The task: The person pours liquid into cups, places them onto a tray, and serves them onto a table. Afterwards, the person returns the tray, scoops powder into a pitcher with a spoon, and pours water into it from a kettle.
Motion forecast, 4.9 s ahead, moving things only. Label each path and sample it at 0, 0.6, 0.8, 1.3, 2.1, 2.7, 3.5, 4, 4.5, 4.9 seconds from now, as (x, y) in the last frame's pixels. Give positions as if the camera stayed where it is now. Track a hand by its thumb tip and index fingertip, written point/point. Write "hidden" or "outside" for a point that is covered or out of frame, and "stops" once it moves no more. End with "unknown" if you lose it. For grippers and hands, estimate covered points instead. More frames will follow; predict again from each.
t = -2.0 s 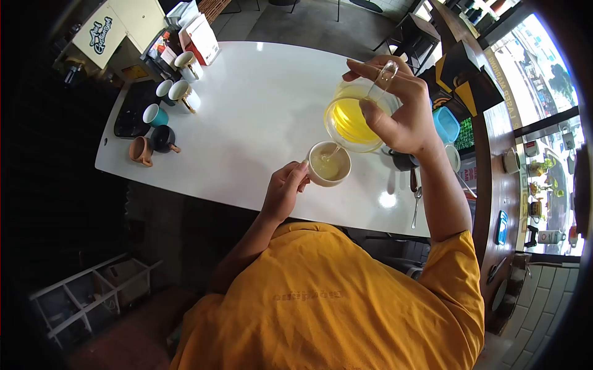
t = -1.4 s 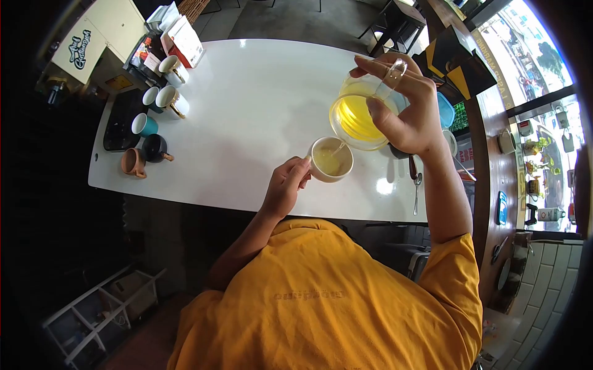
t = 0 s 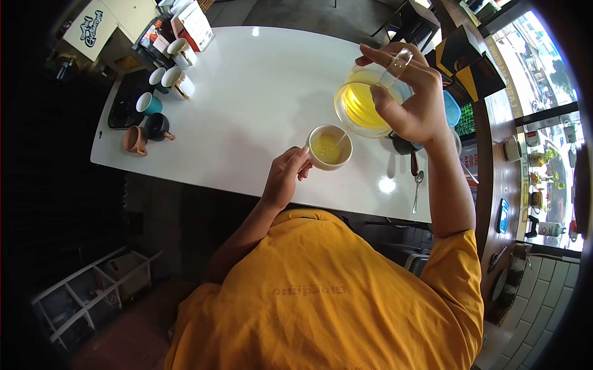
clear glass pitcher: (369, 102) (363, 102) (361, 103) (360, 101) (356, 100) (355, 95) (355, 96) (354, 99) (348, 101) (345, 102)
left hand: (302, 149)/(312, 165) (298, 149)/(308, 165) (297, 149)/(312, 159) (298, 148)/(310, 158) (296, 143)/(311, 153) (300, 147)/(315, 159) (302, 146)/(317, 156) (301, 150)/(316, 160) (299, 152)/(313, 165) (295, 153)/(308, 166)
right hand: (377, 93)/(370, 71) (370, 95)/(364, 73) (368, 95)/(361, 73) (368, 93)/(362, 71) (360, 94)/(356, 71) (359, 87)/(355, 65) (358, 89)/(354, 66) (356, 92)/(352, 69) (350, 94)/(350, 72) (347, 95)/(346, 72)

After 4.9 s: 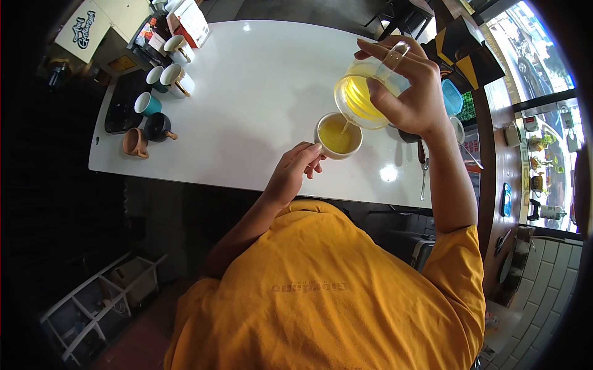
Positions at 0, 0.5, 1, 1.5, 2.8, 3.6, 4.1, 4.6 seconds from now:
white cup with wooden handle: (338, 136) (331, 135) (319, 125) (298, 102) (290, 85) stops
clear glass pitcher: (369, 93) (360, 96) (381, 113) (391, 142) (319, 122) (206, 123) (244, 110) (375, 89)
brown ceramic cup: (135, 142) (135, 142) (135, 142) (135, 142) (135, 142) (127, 143) (113, 144) (276, 111)
left hand: (313, 145)/(326, 159) (305, 144)/(318, 159) (302, 136)/(306, 151) (287, 112)/(289, 125) (198, 132)/(205, 140) (137, 149)/(145, 151) (123, 162)/(134, 164) (251, 129)/(262, 146)
right hand: (371, 86)/(367, 64) (364, 89)/(361, 62) (401, 103)/(397, 96) (413, 133)/(414, 117) (346, 104)/(331, 103) (217, 99)/(218, 86) (264, 87)/(258, 71) (406, 71)/(392, 49)

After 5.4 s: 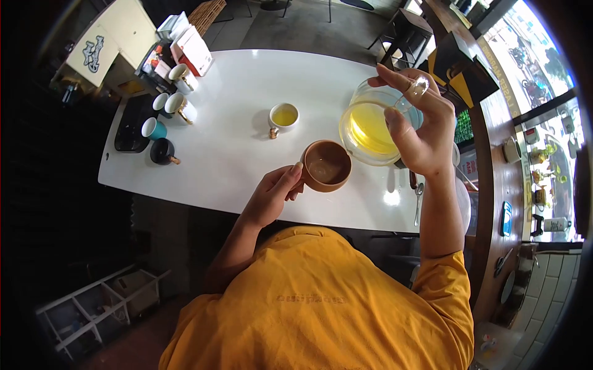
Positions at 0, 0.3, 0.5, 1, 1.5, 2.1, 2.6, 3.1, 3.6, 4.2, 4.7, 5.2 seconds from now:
clear glass pitcher: (375, 126) (315, 124) (274, 125) (250, 137) (294, 140) (338, 140) (336, 132) (333, 121) (339, 123) (345, 125) (351, 129) (354, 130)
brown ceramic cup: (325, 166) (282, 166) (255, 168) (248, 175) (278, 177) (311, 177) (310, 176) (311, 168) (317, 166) (320, 162) (328, 164) (328, 164)
left hand: (295, 166)/(308, 183) (252, 170)/(267, 187) (229, 172)/(239, 195) (220, 180)/(242, 192) (250, 181)/(260, 204) (281, 184)/(294, 200) (279, 181)/(296, 192) (280, 171)/(289, 192) (283, 169)/(301, 181) (290, 163)/(303, 182) (294, 166)/(312, 178) (295, 166)/(313, 179)
right hand: (391, 115)/(385, 74) (329, 109)/(315, 68) (285, 114)/(273, 79) (251, 130)/(252, 99) (296, 135)/(293, 101) (343, 136)/(335, 102) (341, 126)/(331, 93) (343, 109)/(319, 64) (348, 112)/(327, 72) (356, 114)/(337, 74) (347, 126)/(348, 71) (352, 126)/(351, 75)

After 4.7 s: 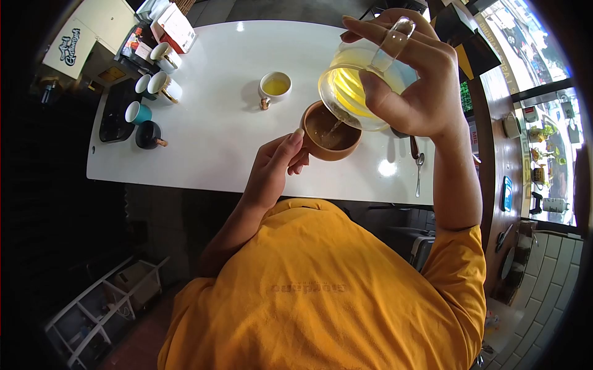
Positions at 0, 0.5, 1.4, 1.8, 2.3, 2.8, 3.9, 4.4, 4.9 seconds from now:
clear glass pitcher: (363, 87) (367, 89) (378, 92) (378, 93) (370, 86) (363, 85) (358, 85) stops
left hand: (292, 134)/(313, 148) (294, 134)/(314, 148) (305, 138)/(325, 151) (304, 138)/(322, 152) (301, 135)/(315, 155) (297, 134)/(313, 153) (296, 132)/(311, 152) (295, 135)/(311, 154) (296, 136)/(314, 156)
right hand: (359, 83)/(357, 24) (365, 83)/(360, 28) (388, 81)/(363, 30) (370, 94)/(368, 35) (369, 83)/(363, 25) (366, 83)/(361, 26) (360, 80)/(353, 23) (360, 81)/(347, 24) (359, 91)/(344, 28)

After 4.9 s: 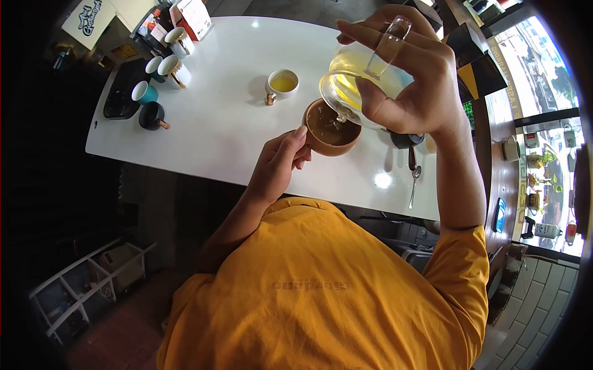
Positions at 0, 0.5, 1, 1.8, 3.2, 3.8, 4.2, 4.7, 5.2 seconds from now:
clear glass pitcher: (362, 84) (363, 85) (367, 88) (373, 94) (344, 59) (302, 57) (293, 60) (290, 59) (285, 57)
brown ceramic cup: (332, 127) (334, 130) (336, 132) (339, 135) (282, 131) (221, 132) (212, 132) (209, 136) (205, 143)
left hand: (298, 129)/(312, 152) (299, 134)/(313, 155) (301, 134)/(315, 156) (304, 135)/(319, 157) (251, 140)/(266, 158) (195, 148)/(210, 166) (188, 150)/(201, 168) (185, 152)/(194, 175) (180, 159)/(189, 183)
right hand: (363, 87)/(355, 28) (362, 90)/(355, 28) (366, 90)/(357, 31) (375, 96)/(369, 37) (356, 35)/(353, 33) (293, 54)/(298, 35) (283, 61)/(286, 39) (282, 60)/(282, 38) (278, 62)/(279, 40)

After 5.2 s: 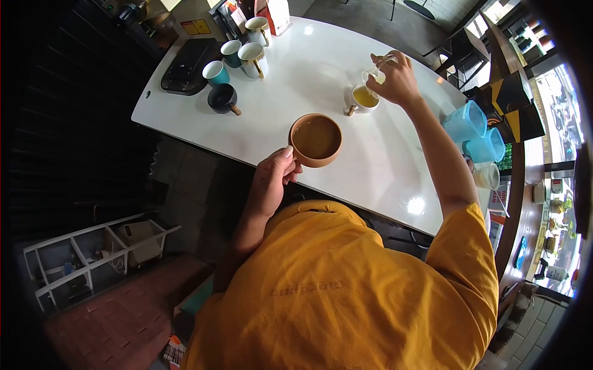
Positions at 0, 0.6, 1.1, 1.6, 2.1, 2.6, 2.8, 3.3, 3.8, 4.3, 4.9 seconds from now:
clear glass pitcher: (379, 76) (376, 75) (372, 75) (375, 74) (380, 72) (415, 94) (420, 123) (418, 160) (417, 168) (426, 175) (432, 180)
brown ceramic cup: (315, 140) (312, 145) (308, 143) (312, 140) (320, 136) (315, 109) (321, 99) (334, 90) (338, 86) stops
left hand: (284, 150)/(286, 175) (283, 152)/(285, 178) (281, 153)/(290, 174) (285, 149)/(294, 171) (292, 147)/(305, 164) (297, 123)/(309, 137) (305, 111)/(315, 123) (319, 99)/(320, 114) (323, 94)/(325, 107) (322, 93)/(322, 107) (330, 109)/(331, 125)
right hand: (372, 79)/(375, 58) (368, 80)/(369, 60) (365, 81)/(364, 61) (369, 82)/(363, 61) (375, 79)/(372, 57) (431, 92)/(436, 83) (438, 121)/(442, 112) (434, 158)/(439, 147) (433, 167)/(438, 157) (445, 177)/(445, 170) (452, 185)/(449, 177)

